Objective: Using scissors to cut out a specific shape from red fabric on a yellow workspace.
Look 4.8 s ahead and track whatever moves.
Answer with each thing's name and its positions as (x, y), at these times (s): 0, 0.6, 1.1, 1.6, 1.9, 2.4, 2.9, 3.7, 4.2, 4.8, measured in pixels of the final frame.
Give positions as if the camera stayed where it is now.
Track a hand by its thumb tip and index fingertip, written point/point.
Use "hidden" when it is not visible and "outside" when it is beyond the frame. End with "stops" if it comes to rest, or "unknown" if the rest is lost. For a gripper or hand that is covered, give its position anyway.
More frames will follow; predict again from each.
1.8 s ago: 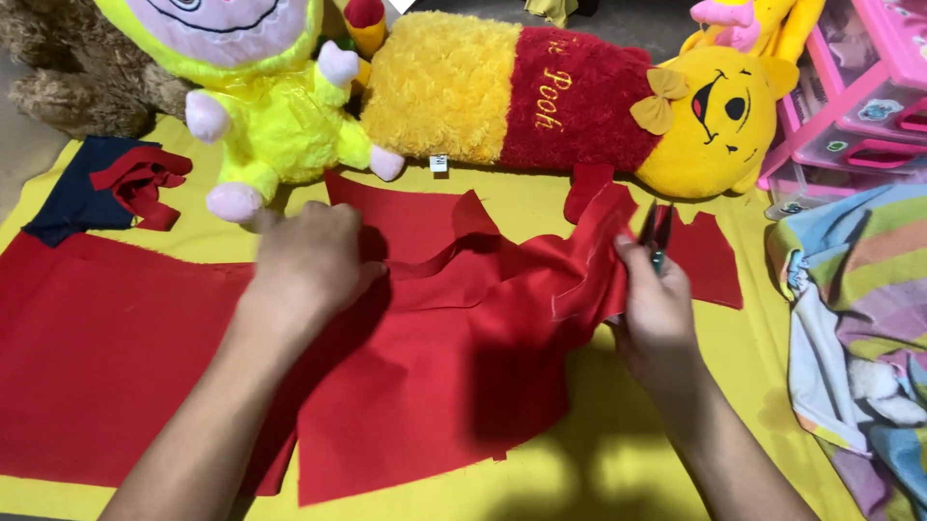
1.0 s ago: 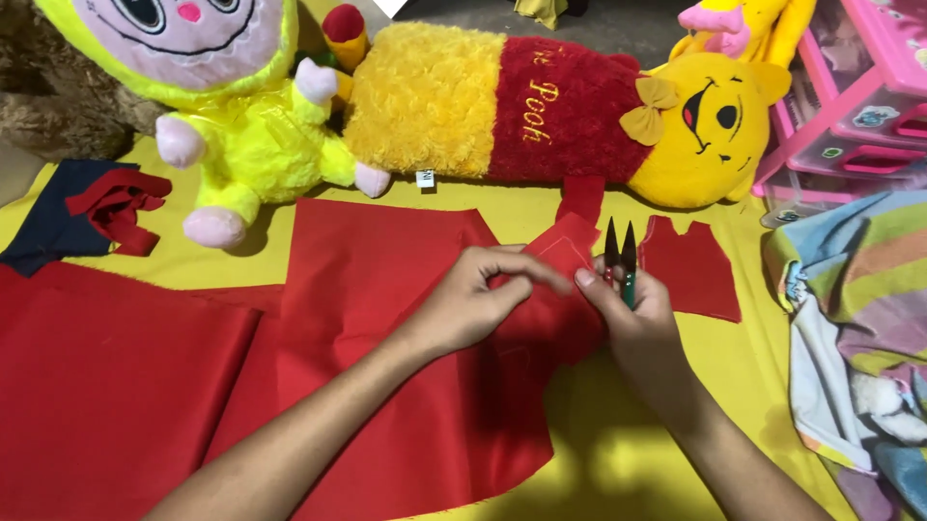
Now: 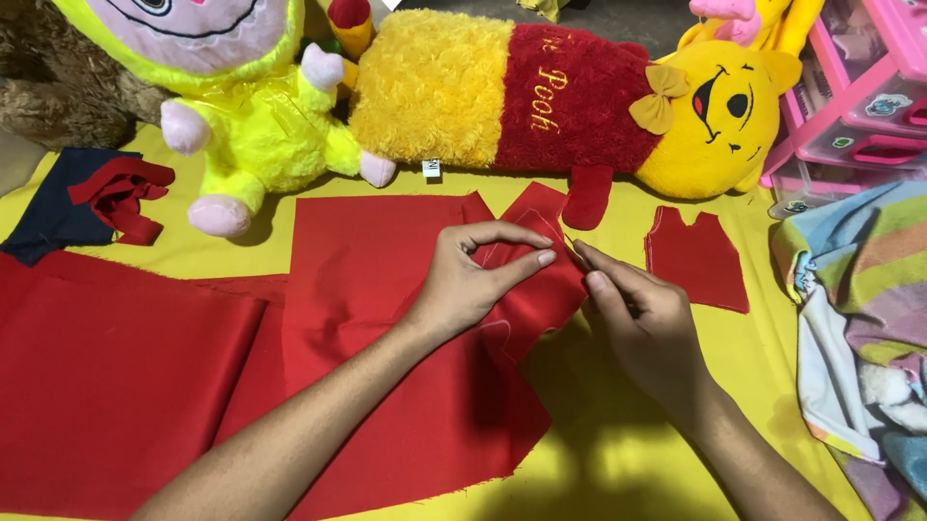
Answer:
right hand: (598, 273)/(576, 245) (581, 281)/(568, 249) stops

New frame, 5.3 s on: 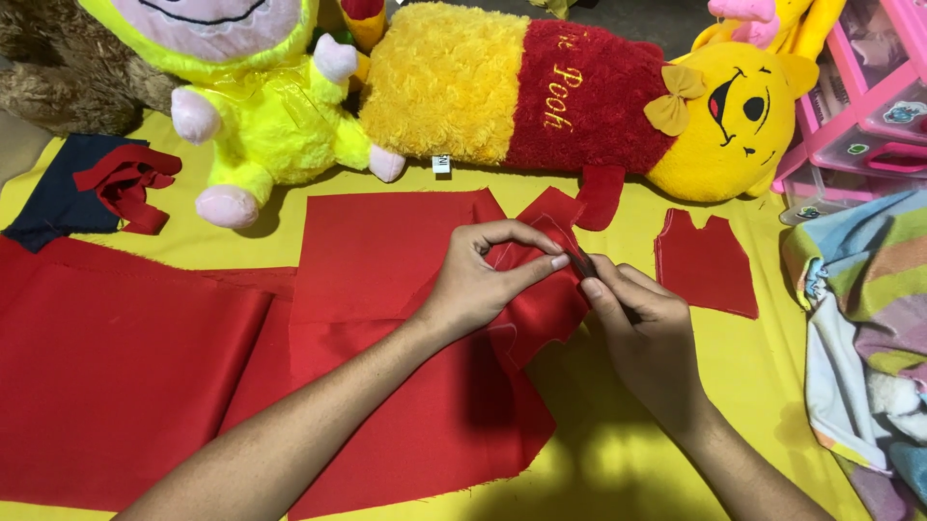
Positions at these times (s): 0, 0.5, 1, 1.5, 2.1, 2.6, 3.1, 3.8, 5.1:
left hand: (564, 264)/(562, 247) (566, 267)/(565, 250) (565, 266)/(565, 250) (565, 266)/(565, 249) (567, 269)/(568, 252) (568, 269)/(568, 253) (570, 272)/(570, 255) (571, 276)/(574, 262) (583, 295)/(589, 288)
right hand: (592, 284)/(586, 253) (593, 283)/(584, 254) (593, 283)/(583, 253) (594, 284)/(584, 255) (596, 282)/(584, 253) (593, 283)/(583, 254) (595, 283)/(584, 254) (595, 282)/(585, 255) (598, 283)/(582, 283)

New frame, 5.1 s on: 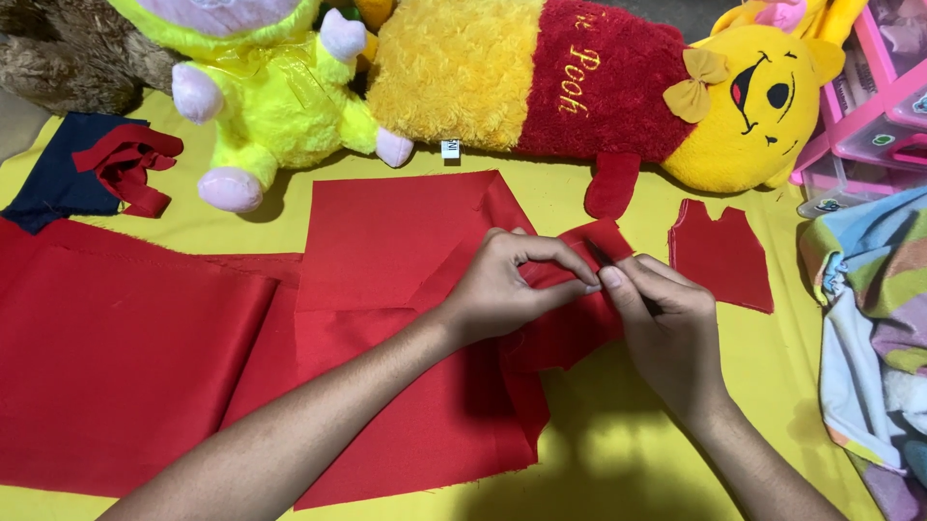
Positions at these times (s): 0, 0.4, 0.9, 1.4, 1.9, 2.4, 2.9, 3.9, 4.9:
red fabric with chalk outline: (440, 362) (439, 363) (440, 362) (441, 372) (472, 330) (489, 199) (467, 207) (453, 210) (448, 198)
green-handled thread snips: (608, 266) (619, 254) (677, 294) (644, 255) (726, 224) (724, 249) (678, 272) (673, 266) (591, 288)
left hand: (596, 288)/(603, 281) (595, 287)/(603, 279) (595, 321)/(599, 320) (638, 324)/(598, 279) (509, 376)/(498, 274) (484, 216)/(566, 148) (574, 369)/(505, 332) (558, 286)/(576, 255) (549, 247)/(536, 237)
right hand: (611, 276)/(594, 275) (622, 262)/(606, 253) (635, 266)/(639, 267) (631, 255)/(614, 284) (691, 237)/(715, 272) (704, 252)/(714, 278) (663, 261)/(677, 294) (624, 271)/(630, 272) (612, 302)/(553, 287)

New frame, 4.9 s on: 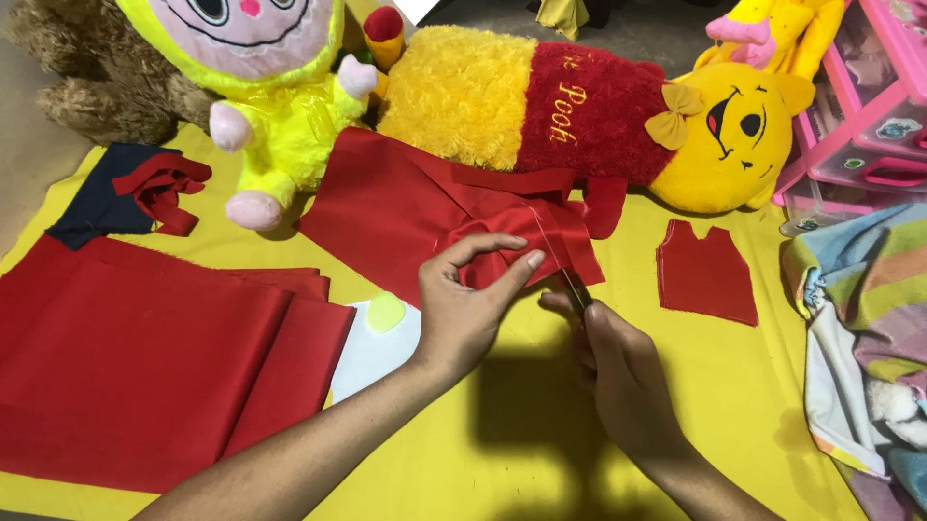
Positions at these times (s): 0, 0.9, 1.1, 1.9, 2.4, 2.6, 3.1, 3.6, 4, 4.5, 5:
left hand: (537, 257)/(525, 249) (550, 276)/(536, 263) (551, 277)/(538, 263) (553, 276)/(539, 261) (553, 274)/(539, 261) (550, 275)/(539, 261) (554, 279)/(541, 263) (557, 281)/(543, 264) (553, 278)/(540, 263) (560, 286)/(546, 268) (560, 289)/(546, 262)
right hand: (597, 308)/(544, 297) (591, 302)/(580, 360) (591, 301)/(584, 358) stops

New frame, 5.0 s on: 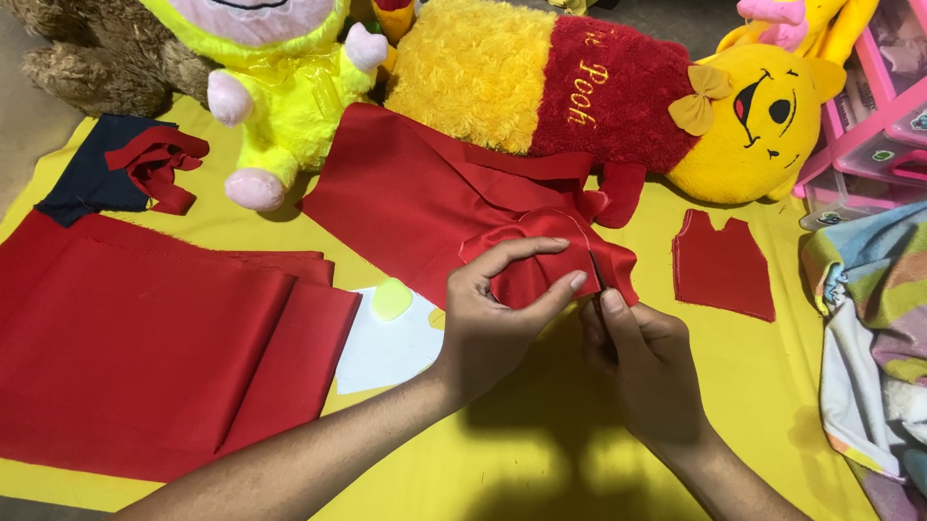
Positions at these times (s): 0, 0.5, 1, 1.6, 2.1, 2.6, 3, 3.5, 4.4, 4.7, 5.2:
green-handled thread snips: (601, 287) (603, 286) (605, 284) (607, 286) (610, 287) (608, 287) (619, 300) (653, 287) (584, 290) (604, 298) (603, 297)
left hand: (579, 279)/(565, 250) (584, 285)/(572, 255) (587, 290)/(575, 259) (589, 294)/(578, 265) (591, 294)/(580, 266) (580, 283)/(550, 204) (549, 253)/(510, 180) (580, 284)/(551, 252) (546, 252)/(540, 241) (572, 276)/(569, 250) (571, 276)/(567, 235)
right hand: (609, 291)/(607, 352) (612, 290)/(602, 351) (614, 287)/(602, 350) (614, 287)/(601, 353) (617, 287)/(619, 361) (615, 285)/(616, 350) (635, 283)/(606, 326) (607, 285)/(612, 308) (595, 300)/(603, 364) (612, 294)/(623, 356) (608, 292)/(629, 355)

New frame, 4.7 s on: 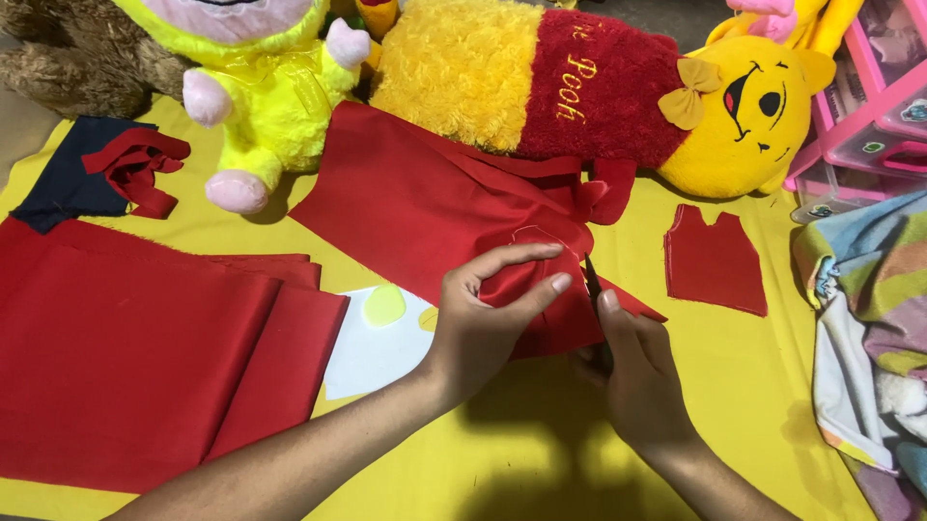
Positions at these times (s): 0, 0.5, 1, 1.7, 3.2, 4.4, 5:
left hand: (562, 276)/(559, 248) (560, 276)/(556, 233) (562, 275)/(556, 234) (559, 275)/(552, 217) (572, 288)/(558, 222) (571, 287)/(554, 215) (568, 284)/(551, 213)

